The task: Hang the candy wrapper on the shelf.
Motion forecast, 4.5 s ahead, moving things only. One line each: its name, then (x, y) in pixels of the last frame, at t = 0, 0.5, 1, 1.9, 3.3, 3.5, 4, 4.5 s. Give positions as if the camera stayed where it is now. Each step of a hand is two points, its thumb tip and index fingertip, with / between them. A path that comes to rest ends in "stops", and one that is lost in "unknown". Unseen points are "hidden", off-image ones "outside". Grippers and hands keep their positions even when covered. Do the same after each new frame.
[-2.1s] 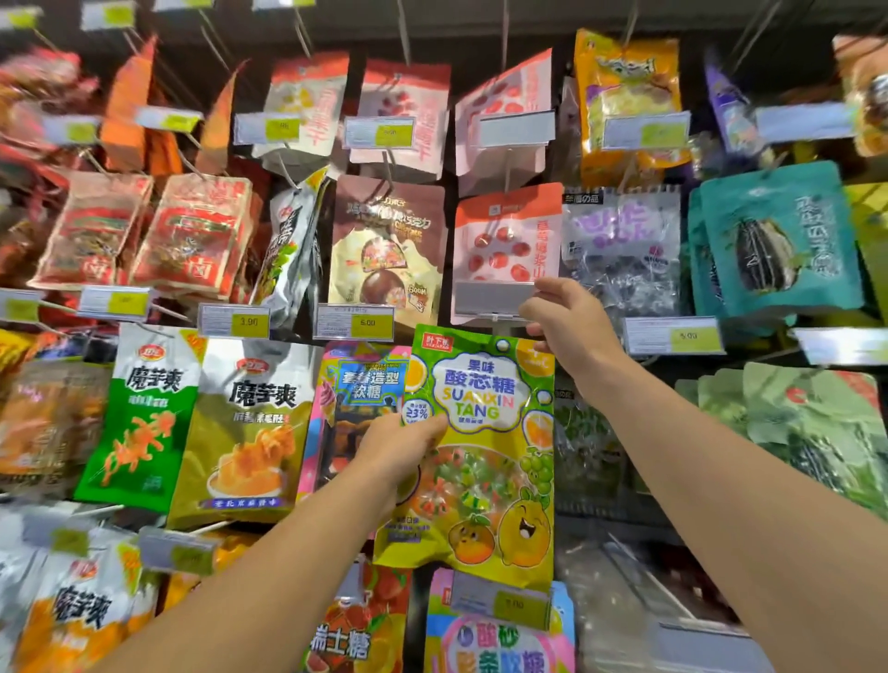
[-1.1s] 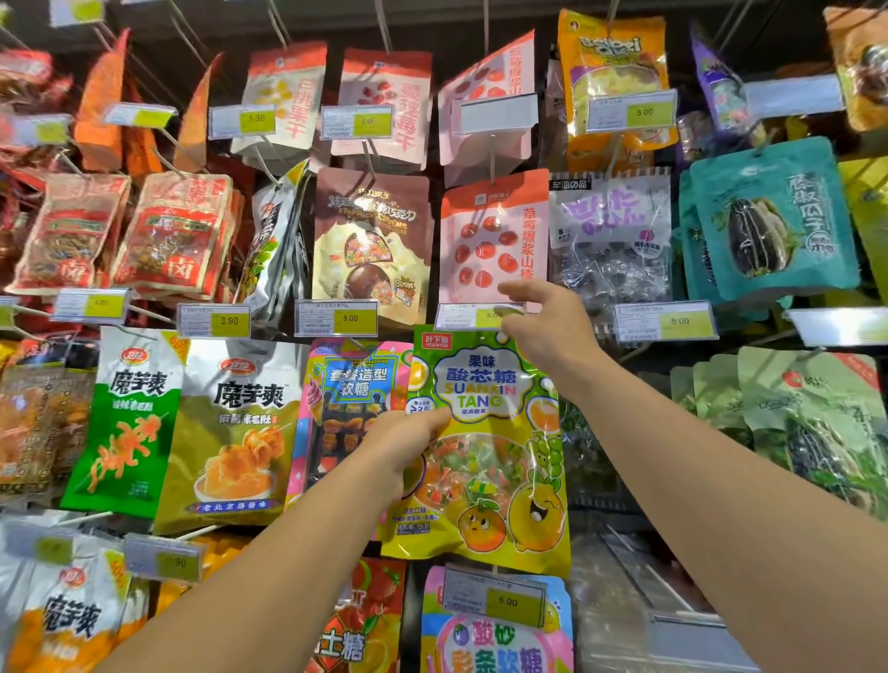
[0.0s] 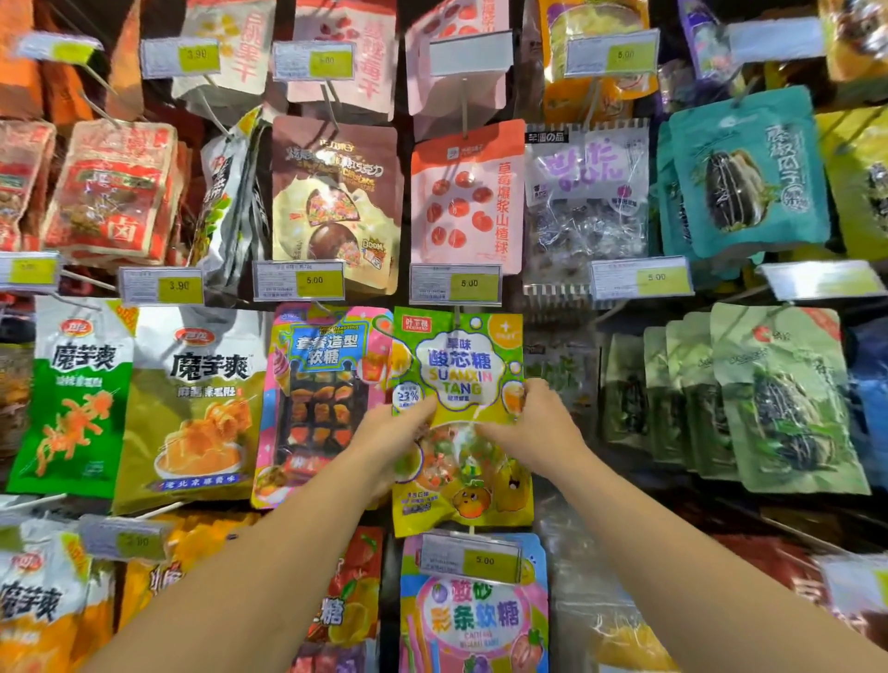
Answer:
left hand: (437, 392)/(422, 411) (432, 452)/(406, 402) (408, 476)/(393, 424) unknown
right hand: (480, 427)/(515, 393) (473, 432)/(523, 397) (446, 474)/(497, 418) unknown

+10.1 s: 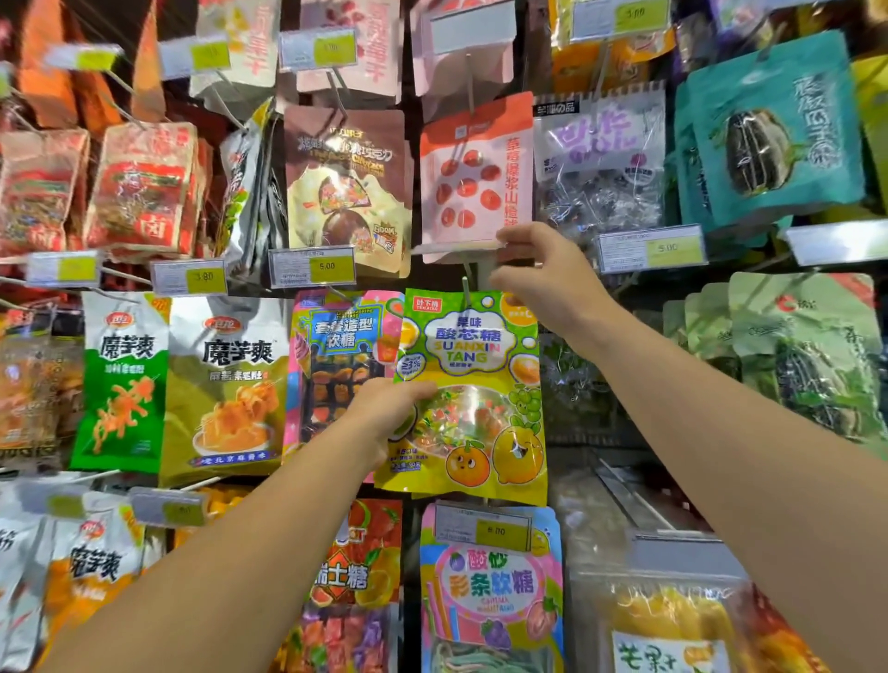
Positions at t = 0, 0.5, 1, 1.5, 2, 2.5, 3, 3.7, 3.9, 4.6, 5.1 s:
green and yellow sour candy bag: (466, 393) (473, 395) (476, 384) (469, 387) (457, 361) stops
left hand: (438, 377)/(420, 385) (444, 396)/(416, 425) (454, 446)/(420, 429) (435, 445)/(408, 406) (339, 559)/(347, 503) outside unknown
right hand: (493, 280)/(495, 241) (505, 444)/(536, 396) (513, 441)/(542, 390) (494, 459)/(540, 421) (386, 604)/(436, 544) unknown

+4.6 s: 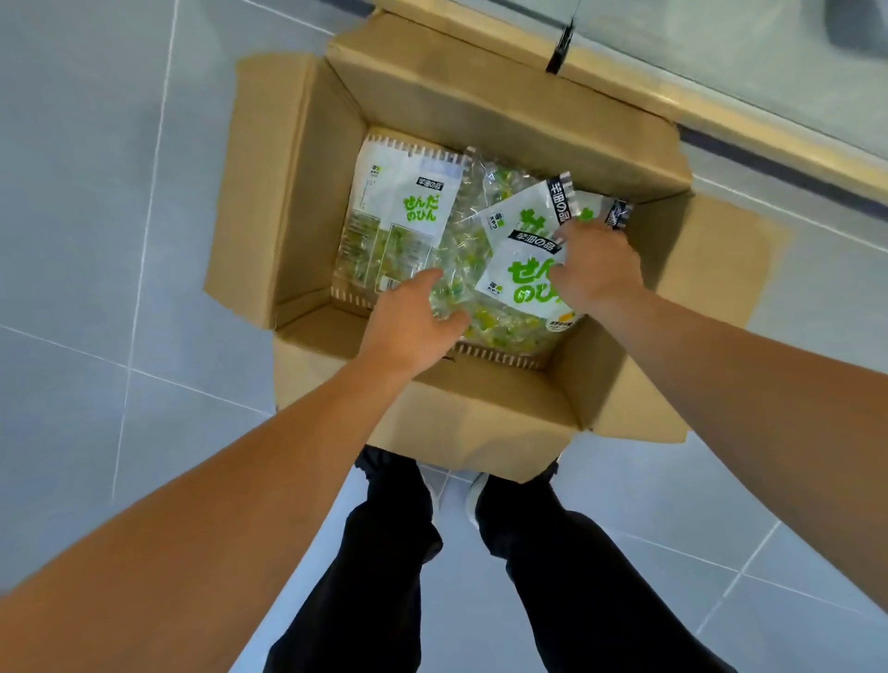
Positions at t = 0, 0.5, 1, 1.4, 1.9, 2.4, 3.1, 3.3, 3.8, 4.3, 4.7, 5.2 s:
white and clear candy bag with green lettering: (524, 296) (501, 325) hidden hidden hidden hidden hidden hidden hidden hidden hidden hidden
left hand: (468, 308)/(442, 263) (476, 373)/(474, 315) unknown
right hand: (562, 264)/(564, 237) (554, 288)/(560, 303) unknown

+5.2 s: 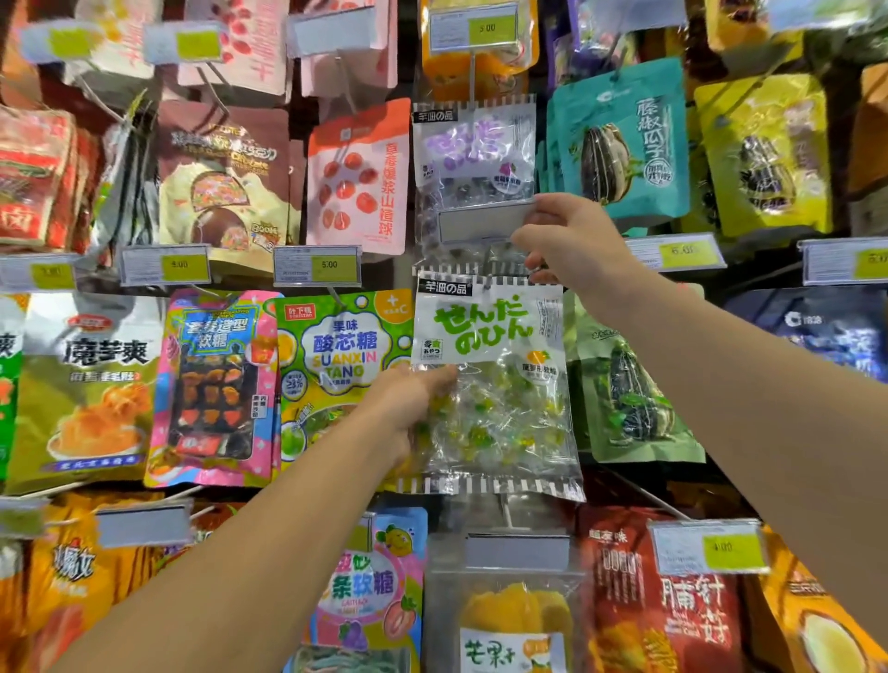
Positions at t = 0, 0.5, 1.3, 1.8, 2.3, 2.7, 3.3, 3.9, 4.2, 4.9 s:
white and clear candy bag with green lettering: (491, 384) (490, 386) (477, 374) (471, 364) stops
hinged price tag holder: (484, 222) (491, 254) stops
left hand: (459, 364)/(444, 375) (461, 378)/(463, 382) (441, 429)/(423, 408) (311, 558)/(312, 510) outside unknown
right hand: (517, 240)/(521, 226) (501, 383)/(526, 318) (488, 431)/(510, 370) (332, 600)/(353, 545) unknown

